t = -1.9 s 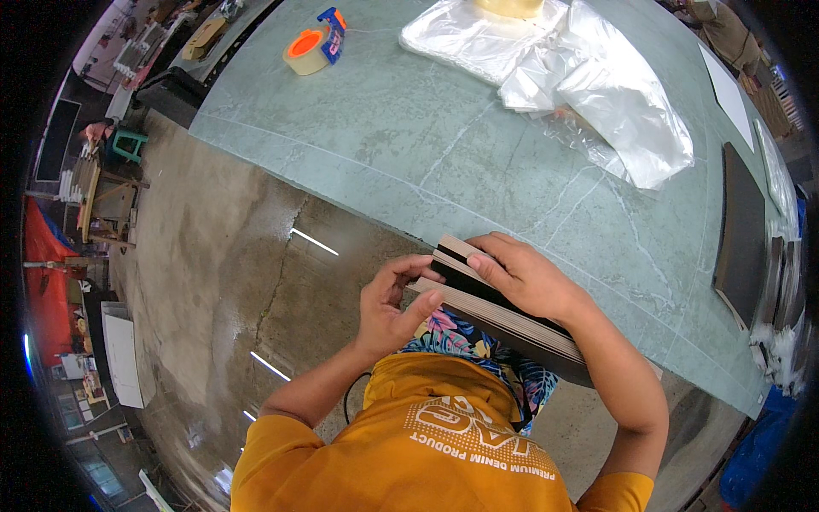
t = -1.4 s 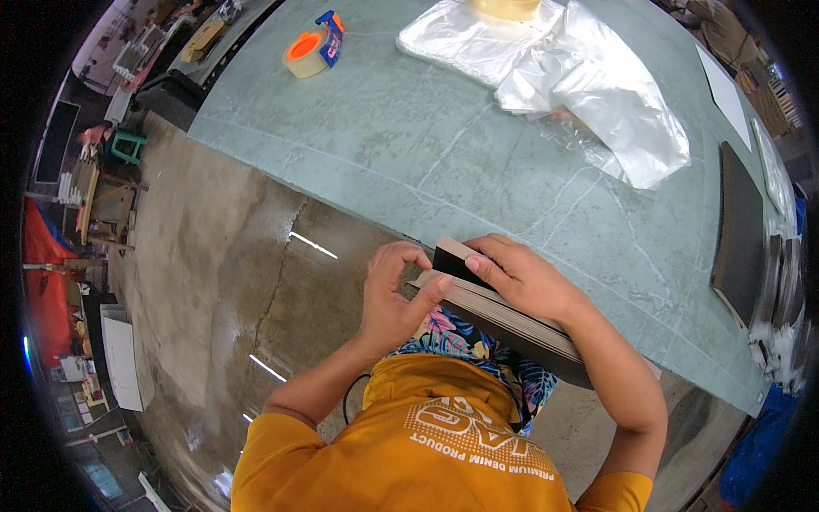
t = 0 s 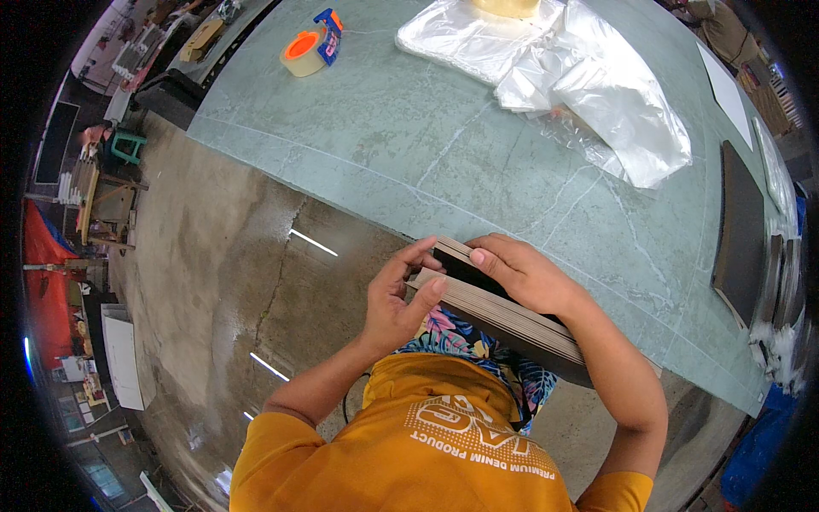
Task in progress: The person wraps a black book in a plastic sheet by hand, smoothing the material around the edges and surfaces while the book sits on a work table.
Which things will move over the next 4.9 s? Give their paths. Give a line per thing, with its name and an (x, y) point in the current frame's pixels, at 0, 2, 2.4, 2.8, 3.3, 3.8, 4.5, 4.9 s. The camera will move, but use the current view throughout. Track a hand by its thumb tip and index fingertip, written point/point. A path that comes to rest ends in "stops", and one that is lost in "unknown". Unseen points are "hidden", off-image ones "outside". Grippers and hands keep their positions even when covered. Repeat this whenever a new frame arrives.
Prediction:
thick book-like stack of black boards: (502, 320) (556, 329) (559, 328) (559, 328) (559, 326) (559, 326) (559, 325) (553, 329)
single black board sheet: (740, 236) (750, 236) (748, 232) (752, 232) (751, 231) (753, 233) (756, 233) (722, 263)
left hand: (441, 284)/(434, 246) (443, 244)/(443, 237) (444, 243)/(444, 237) (445, 241)/(444, 239) (446, 241)/(444, 237) (443, 240)/(443, 236) (446, 241)/(444, 235) (470, 281)/(455, 236)
right hand: (479, 254)/(470, 253) (715, 270)/(728, 270) (716, 285)/(731, 265) (719, 297)/(718, 264) (723, 295)/(718, 269) (722, 297)/(722, 273) (745, 299)/(746, 273) unknown

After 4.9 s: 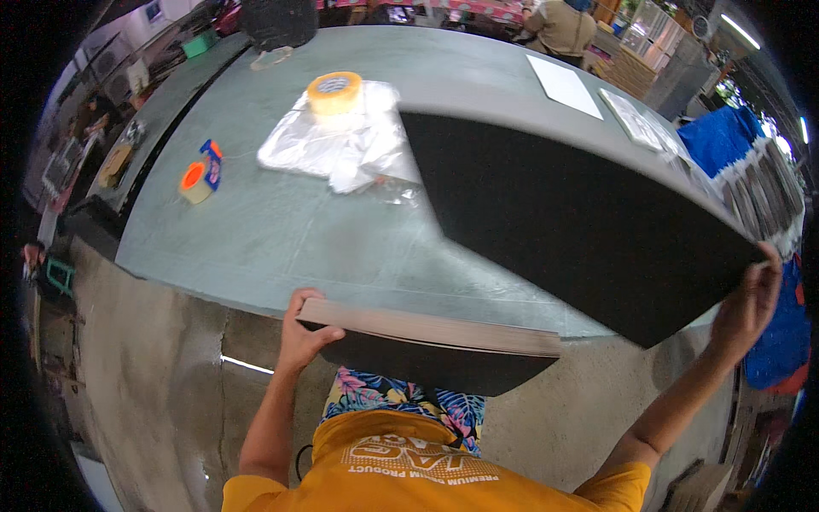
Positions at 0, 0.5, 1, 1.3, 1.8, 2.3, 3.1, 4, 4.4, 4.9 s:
thick book-like stack of black boards: (429, 348) (428, 367) (431, 345) (428, 359) (416, 319) (416, 318) (419, 300) (439, 295) (437, 293) (431, 294)
single black board sheet: (569, 224) (488, 232) (474, 313) (447, 327) hidden hidden hidden hidden hidden hidden
left hand: (342, 332)/(322, 302) (331, 365)/(322, 329) (335, 328)/(321, 289) (322, 338)/(313, 290) (469, 370)/(414, 270) (517, 311)/(493, 247) (307, 290)/(320, 273) (331, 138)/(321, 126) (292, 158)/(285, 147) (288, 145)/(271, 157)
right hand: (746, 265)/(748, 243) (665, 255)/(671, 238) (572, 327)/(556, 310) (529, 388)/(542, 357) (494, 402)/(502, 375) (474, 333)/(504, 290) (500, 298)/(518, 270) (518, 292)/(536, 275) (509, 290)/(527, 273) (504, 293)/(524, 274)

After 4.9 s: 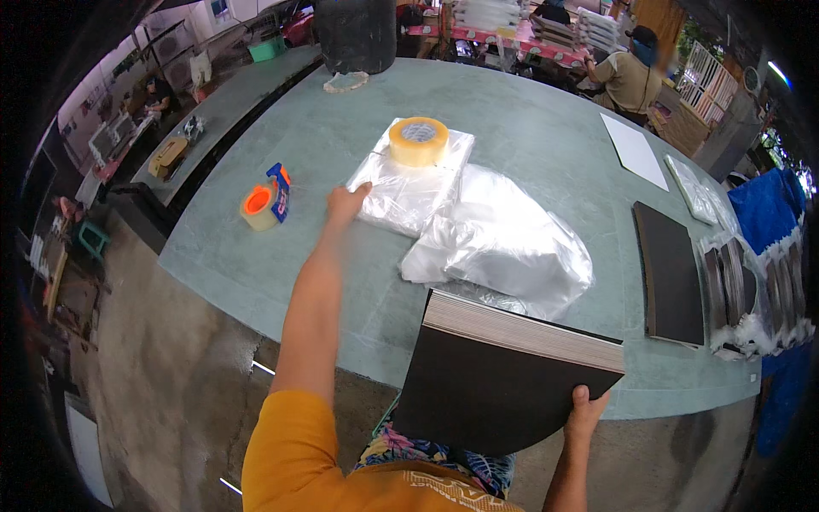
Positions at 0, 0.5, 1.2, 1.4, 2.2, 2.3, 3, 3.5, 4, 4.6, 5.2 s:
thick book-like stack of black boards: (505, 375) (502, 372) (495, 375) (495, 375) (495, 375) (495, 375) (499, 373) (504, 380) (508, 378) (526, 401) (533, 421)
large roll of clear yellowish tape: (418, 141) (418, 141) (385, 129) (510, 203) (485, 304) (452, 228) (354, 207) stops
flat pack of clear plastic bags: (409, 182) (357, 241) (339, 235) stops
loose heap of plastic bags: (505, 243) (505, 243) (505, 243) (505, 243) (505, 243) (505, 243) (547, 251) (548, 241) (540, 267) stops
clear plastic wrapping bag: hidden hidden hidden hidden hidden hidden hidden (524, 224) (513, 166) (425, 110) (480, 454)
left hand: (368, 186)/(345, 193) (304, 221)/(286, 220) (329, 163)/(306, 135) (401, 268)/(363, 185) (433, 326)/(413, 273) (404, 265)/(382, 231) (486, 267)/(518, 229) (502, 233)/(527, 214) (457, 127)/(463, 128) (240, 39)/(264, 30) (465, 411)/(471, 402)
right hand: (579, 389)/(593, 365) (590, 382)/(598, 362) (482, 282)/(503, 220) (480, 296)/(515, 234) (512, 320)/(528, 289) (547, 293)/(560, 274) (600, 382)/(606, 340) (592, 388)/(596, 359) (595, 376)/(596, 352) (604, 411)/(621, 384) (578, 425)/(522, 417)

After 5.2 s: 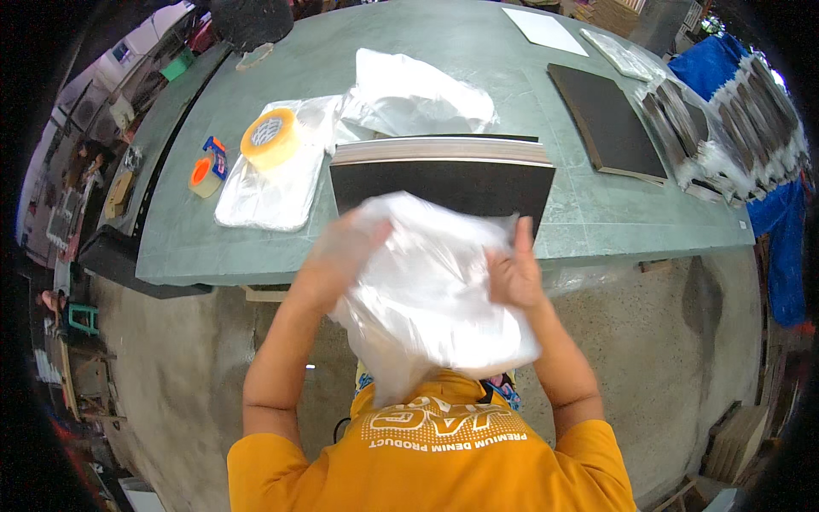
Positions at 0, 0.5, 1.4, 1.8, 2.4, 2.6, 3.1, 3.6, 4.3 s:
clear plastic wrapping bag: (429, 294) (406, 274) (410, 302) (398, 283) (393, 300) (362, 262) (448, 288) (386, 324) (428, 284)
left hand: (390, 245)/(400, 242) (352, 234)/(359, 231) (379, 302)/(373, 294) (328, 300)/(325, 269) (401, 291)/(398, 285) (289, 244)/(287, 232) (405, 259)/(408, 267) (353, 335)/(372, 324) (345, 313)/(345, 303)
right hand: (523, 235)/(458, 243) (481, 322)/(462, 311) (480, 293)/(470, 293) (472, 292)/(468, 292) (477, 248)/(459, 282) (483, 254)/(473, 283) (450, 277)/(439, 276) (499, 392)/(485, 366) (522, 317)/(517, 303)

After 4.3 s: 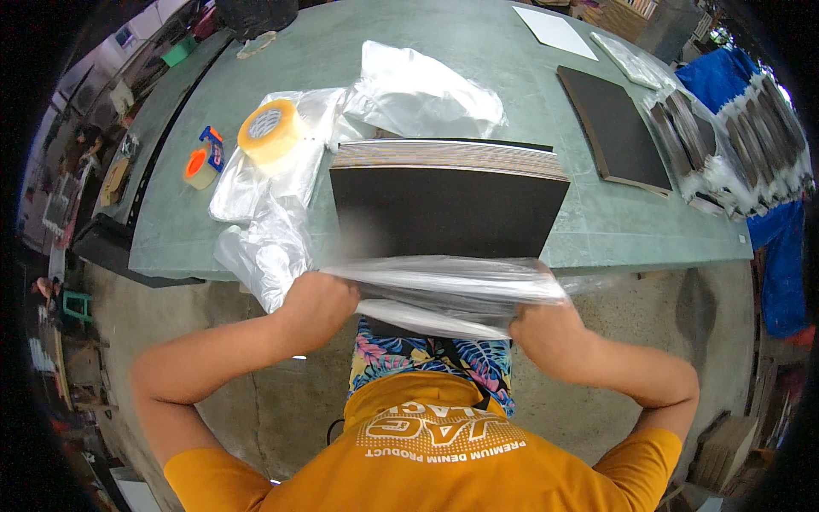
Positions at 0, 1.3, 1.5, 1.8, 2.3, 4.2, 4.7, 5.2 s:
thick book-like stack of black boards: (445, 211) (431, 249) (438, 247) (439, 174) (439, 174) (445, 226) (443, 249) (444, 244)
clear plastic wrapping bag: (429, 292) (434, 450) (428, 422) (438, 264) (364, 303) (441, 242) (445, 389) (434, 442)
left hand: (342, 318)/(342, 308) (289, 435)/(327, 420) (306, 389)/(328, 363) (326, 227)/(325, 195) (208, 249)/(219, 208) (295, 242)/(331, 187) (318, 381)/(346, 362) (339, 393)/(357, 385)
right hand: (523, 329)/(518, 315) (569, 437)/(542, 424) (559, 438)/(552, 428) (557, 268)/(552, 273) (549, 388)/(524, 392) (589, 245)/(572, 200) (580, 379)/(554, 366) (573, 416)/(549, 407)

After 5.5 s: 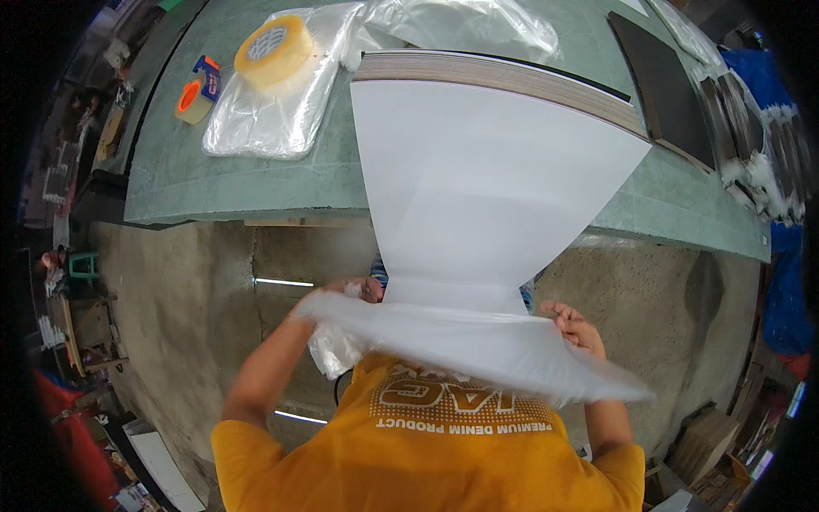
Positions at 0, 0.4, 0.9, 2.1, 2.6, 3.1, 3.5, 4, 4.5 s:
clear plastic wrapping bag: (467, 348) (463, 384) (457, 375) (464, 374) (463, 259) (527, 291) (449, 260) (482, 263) (482, 265)
left hand: (371, 309)/(377, 297) (379, 324)/(378, 316) (378, 284)/(378, 279) (525, 280)/(508, 223) (436, 208)/(414, 101) (511, 293)/(530, 220) (254, 204)/(246, 178) (469, 282)/(458, 263) (451, 302)/(451, 285)
right hand: (561, 324)/(541, 311) (535, 300)/(528, 290) (528, 293)/(526, 287) (454, 310)/(448, 275) (514, 319)/(499, 268) (514, 259)/(535, 262) (582, 260)/(581, 269) (558, 242)/(563, 233) (598, 220)/(581, 211)

